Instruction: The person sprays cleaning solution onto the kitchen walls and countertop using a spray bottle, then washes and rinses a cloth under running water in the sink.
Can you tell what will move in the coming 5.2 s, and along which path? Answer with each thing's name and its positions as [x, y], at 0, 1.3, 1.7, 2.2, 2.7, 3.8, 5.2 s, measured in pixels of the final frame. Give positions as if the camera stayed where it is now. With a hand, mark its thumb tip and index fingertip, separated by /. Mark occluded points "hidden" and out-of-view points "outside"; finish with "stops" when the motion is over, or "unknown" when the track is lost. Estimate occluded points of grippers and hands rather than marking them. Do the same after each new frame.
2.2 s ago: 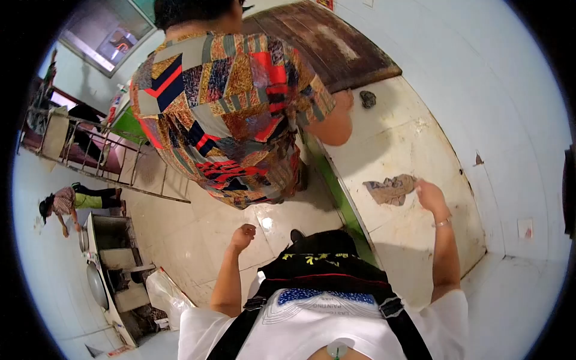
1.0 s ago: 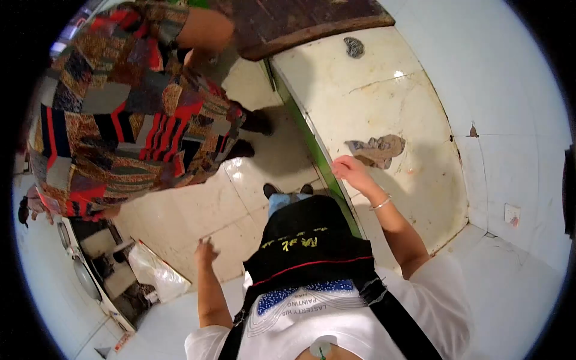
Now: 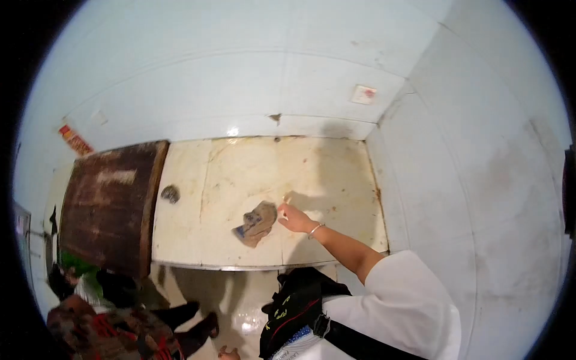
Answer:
left hand: [224, 344]/[226, 346] [233, 338]/[234, 339] [237, 346]/[238, 346] [249, 352]/[251, 352] [243, 351]/[244, 351] [236, 335]/[236, 335] outside
right hand: [280, 217]/[281, 210] [365, 92]/[370, 95] [368, 89]/[379, 88] [369, 95]/[369, 92] [368, 85]/[374, 82] [275, 202]/[273, 201] [198, 284]/[200, 282]

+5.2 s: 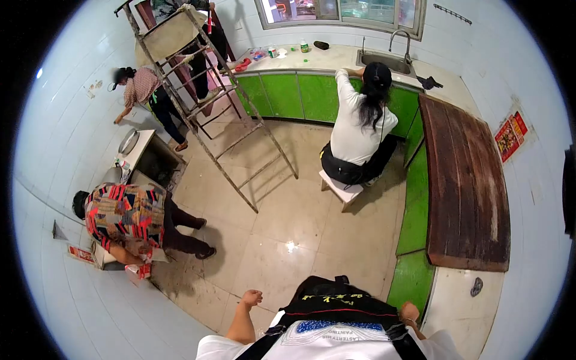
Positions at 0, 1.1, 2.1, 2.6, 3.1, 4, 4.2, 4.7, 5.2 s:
left hand: [261, 290]/[262, 292] [233, 116]/[234, 116] [245, 63]/[247, 59] [251, 67]/[252, 65] [236, 86]/[230, 87] [180, 177]/[181, 183] [147, 182]/[146, 189] [107, 171]/[103, 174] [97, 173]/[93, 174]
right hand: [404, 307]/[405, 308] [277, 113]/[278, 120] [280, 79]/[281, 81] [287, 82]/[287, 84] [261, 97]/[262, 101] [219, 147]/[222, 151] [204, 165]/[207, 169] [185, 192]/[189, 195] [168, 180]/[171, 181]

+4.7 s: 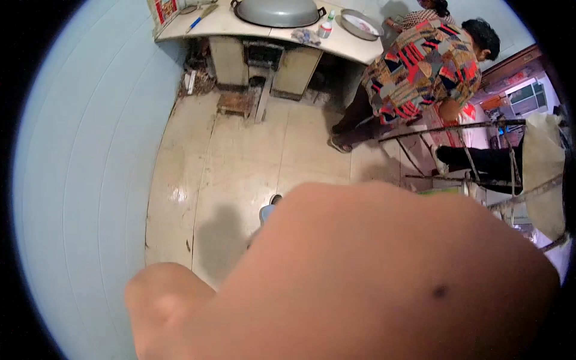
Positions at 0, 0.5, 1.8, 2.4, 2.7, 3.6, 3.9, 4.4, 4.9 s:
white spray bottle with green nozzle: [326, 27] [326, 27] [316, 35] [238, 42] [171, 80] outside hidden hidden hidden
left hand: [427, 291]/[420, 309] outside [245, 84]/[247, 92] [224, 165]/[230, 169] [177, 224]/[182, 224] [255, 309]/[253, 307] outside outside outside
right hand: [322, 228]/[319, 233] [337, 142]/[334, 148] [315, 27]/[318, 25] [223, 25]/[220, 26] [143, 72]/[137, 70] outside unknown

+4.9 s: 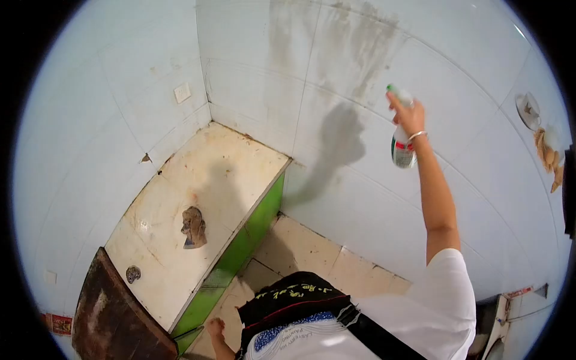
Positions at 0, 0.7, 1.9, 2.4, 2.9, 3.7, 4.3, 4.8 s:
white spray bottle with green nozzle: [403, 142] [399, 126] [345, 55] [334, 146] [319, 154] [247, 115] [236, 76] [276, 49]
left hand: [217, 317]/[221, 319] [219, 310]/[221, 311] [222, 326]/[224, 326] [217, 324]/[217, 325] [215, 313]/[216, 313] [208, 260]/[208, 262] [193, 250]/[194, 251] [189, 238]/[191, 240]
right hand: [389, 93]/[394, 103] [383, 77]/[393, 84] [296, 12]/[320, 18] [297, 118]/[313, 109] [282, 135]/[296, 125] [220, 104]/[226, 94] [210, 56]/[222, 52] [246, 22]/[262, 24]

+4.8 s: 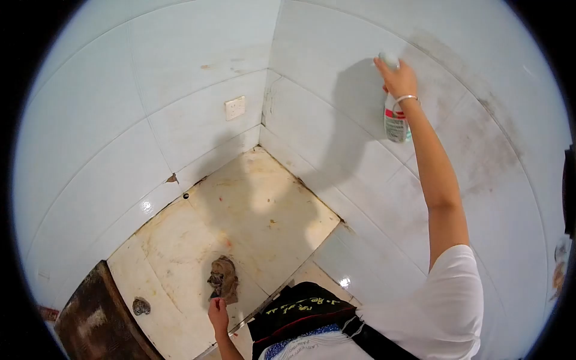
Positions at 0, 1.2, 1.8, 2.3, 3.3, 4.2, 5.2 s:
white spray bottle with green nozzle: [396, 117] [426, 268] [392, 233] [281, 123] [270, 102] [218, 144] [267, 183]
left hand: [221, 298]/[223, 299] [213, 298]/[214, 299] [203, 303]/[205, 302] [209, 321]/[210, 321] [213, 331]/[214, 330] [217, 339]/[219, 340] [224, 331]/[224, 332]
right hand: [373, 60]/[385, 70] [425, 228]/[438, 226] [376, 193]/[387, 191] [257, 73]/[265, 81] [250, 56]/[256, 64] [183, 111]/[193, 114] [235, 157]/[245, 164]

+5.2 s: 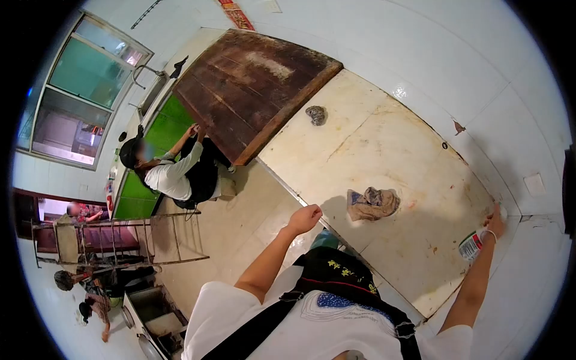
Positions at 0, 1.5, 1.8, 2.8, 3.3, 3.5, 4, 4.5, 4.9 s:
white spray bottle with green nozzle: [473, 242] [508, 252] [490, 261] [486, 272] [479, 255] [485, 253] [525, 233] [535, 243] [547, 238]
left hand: [320, 212]/[318, 211] [327, 222]/[325, 222] [324, 225]/[322, 225] [329, 222]/[326, 220] [318, 221]/[315, 220] [313, 221]/[311, 221] [320, 222]/[316, 221] [319, 218]/[317, 218] [316, 219]/[314, 219]
right hand: [495, 200]/[489, 213] [539, 234]/[534, 240] [522, 236]/[518, 243] [517, 252]/[513, 257] [505, 216]/[497, 227] [510, 210]/[505, 217] [559, 202]/[551, 207] unknown

